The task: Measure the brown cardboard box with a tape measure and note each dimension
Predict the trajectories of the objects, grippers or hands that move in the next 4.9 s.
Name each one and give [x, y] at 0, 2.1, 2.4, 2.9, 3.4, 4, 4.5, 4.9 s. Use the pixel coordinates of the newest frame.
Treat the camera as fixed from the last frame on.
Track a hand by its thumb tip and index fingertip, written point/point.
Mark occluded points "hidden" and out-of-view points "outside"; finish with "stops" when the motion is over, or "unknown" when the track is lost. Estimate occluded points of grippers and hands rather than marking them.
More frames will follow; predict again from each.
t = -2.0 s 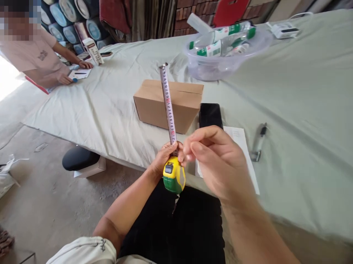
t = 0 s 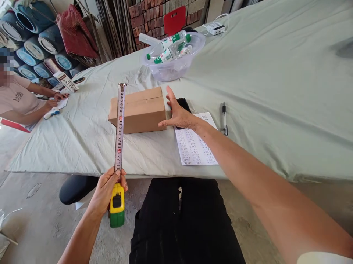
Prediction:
brown cardboard box: [138, 111] [142, 120] [143, 120] [143, 121] [148, 122] [148, 125] [148, 127] [131, 110]
yellow and green tape measure: [117, 205] [75, 158] [76, 160] [81, 166] [83, 166] [82, 171] [81, 174] [83, 185]
left hand: [124, 170]/[125, 175] [104, 143]/[109, 131] [106, 143]/[109, 132] [107, 148]/[113, 136] [106, 149]/[114, 136] [106, 153]/[114, 142] [104, 156]/[112, 151] [106, 163]/[114, 164]
right hand: [157, 127]/[164, 87] [173, 115]/[160, 100] [175, 123]/[159, 104] [171, 125]/[159, 106] [169, 128]/[158, 109] [170, 119]/[163, 109] [171, 123]/[167, 100] [160, 120]/[161, 90]

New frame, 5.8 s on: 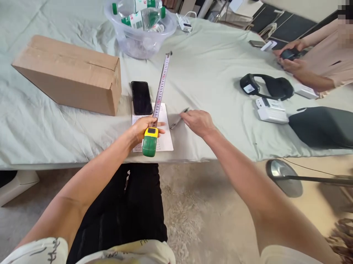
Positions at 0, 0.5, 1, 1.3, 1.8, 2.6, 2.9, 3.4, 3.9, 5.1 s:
yellow and green tape measure: [150, 142] [139, 142] [138, 140] stops
black and clear pen: [179, 120] [184, 110] [187, 107] [184, 109] [183, 108] [185, 108] [185, 109] [187, 108] stops
right hand: [187, 116]/[183, 118] [172, 105]/[175, 107] [167, 110]/[166, 110] [165, 112]/[166, 112] [165, 113]/[166, 112] [166, 112]/[167, 112] [165, 112]/[167, 113] [167, 112]/[168, 112] stops

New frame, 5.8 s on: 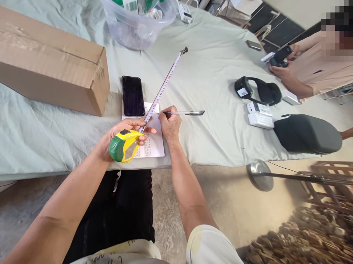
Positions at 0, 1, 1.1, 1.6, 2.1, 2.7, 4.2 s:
brown cardboard box: [54, 63] [54, 63] [54, 63] [54, 63] [54, 63] [54, 63] [46, 82]
yellow and green tape measure: [124, 146] [124, 155] [124, 154] [127, 155] [127, 159] outside [73, 227]
black and clear pen: [182, 113] [172, 120] [173, 119] [164, 117] stops
left hand: [147, 123]/[151, 121] [146, 130]/[156, 126] [146, 132]/[155, 129] [147, 132]/[156, 128] [149, 134]/[158, 131] [54, 211]/[65, 207] [78, 181]/[85, 171]
right hand: [162, 114]/[162, 115] [171, 114]/[162, 104] [171, 114]/[162, 103] [172, 117]/[161, 106] [170, 115]/[169, 101] [101, 111]/[134, 50] [98, 120]/[102, 55]

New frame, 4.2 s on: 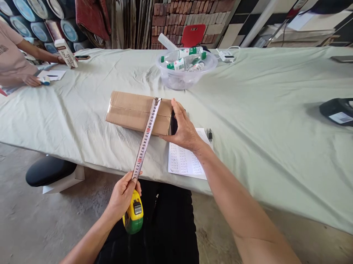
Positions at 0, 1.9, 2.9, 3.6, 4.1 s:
brown cardboard box: [140, 114] [137, 118] [143, 118] [139, 121] [139, 125]
yellow and green tape measure: [133, 213] [40, 154] [57, 132] [92, 194] [125, 212]
left hand: [140, 178]/[143, 174] [87, 133]/[93, 123] [92, 128]/[101, 125] [109, 167]/[116, 165] [136, 179]/[139, 175]
right hand: [158, 137]/[170, 99] [159, 145]/[172, 99] [161, 141]/[159, 114] [163, 129]/[164, 102] [167, 118]/[160, 111]

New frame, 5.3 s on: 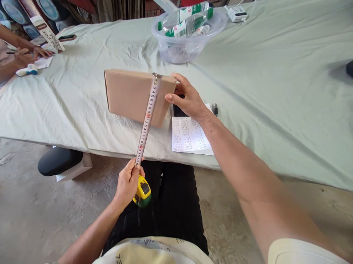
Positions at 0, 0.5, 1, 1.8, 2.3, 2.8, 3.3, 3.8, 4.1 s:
yellow and green tape measure: [142, 191] [151, 172] [196, 136] [189, 137] stops
black and clear pen: [216, 111] [216, 111] [216, 111] [236, 119] [241, 118] [240, 117] [240, 117] [244, 116] [240, 117]
left hand: [140, 165]/[145, 160] [152, 143]/[153, 140] [205, 116]/[210, 113] [203, 117]/[210, 115] [202, 117]/[208, 115] [201, 118]/[205, 116] [201, 118]/[204, 116] [202, 118]/[207, 116] [202, 119]/[207, 117]

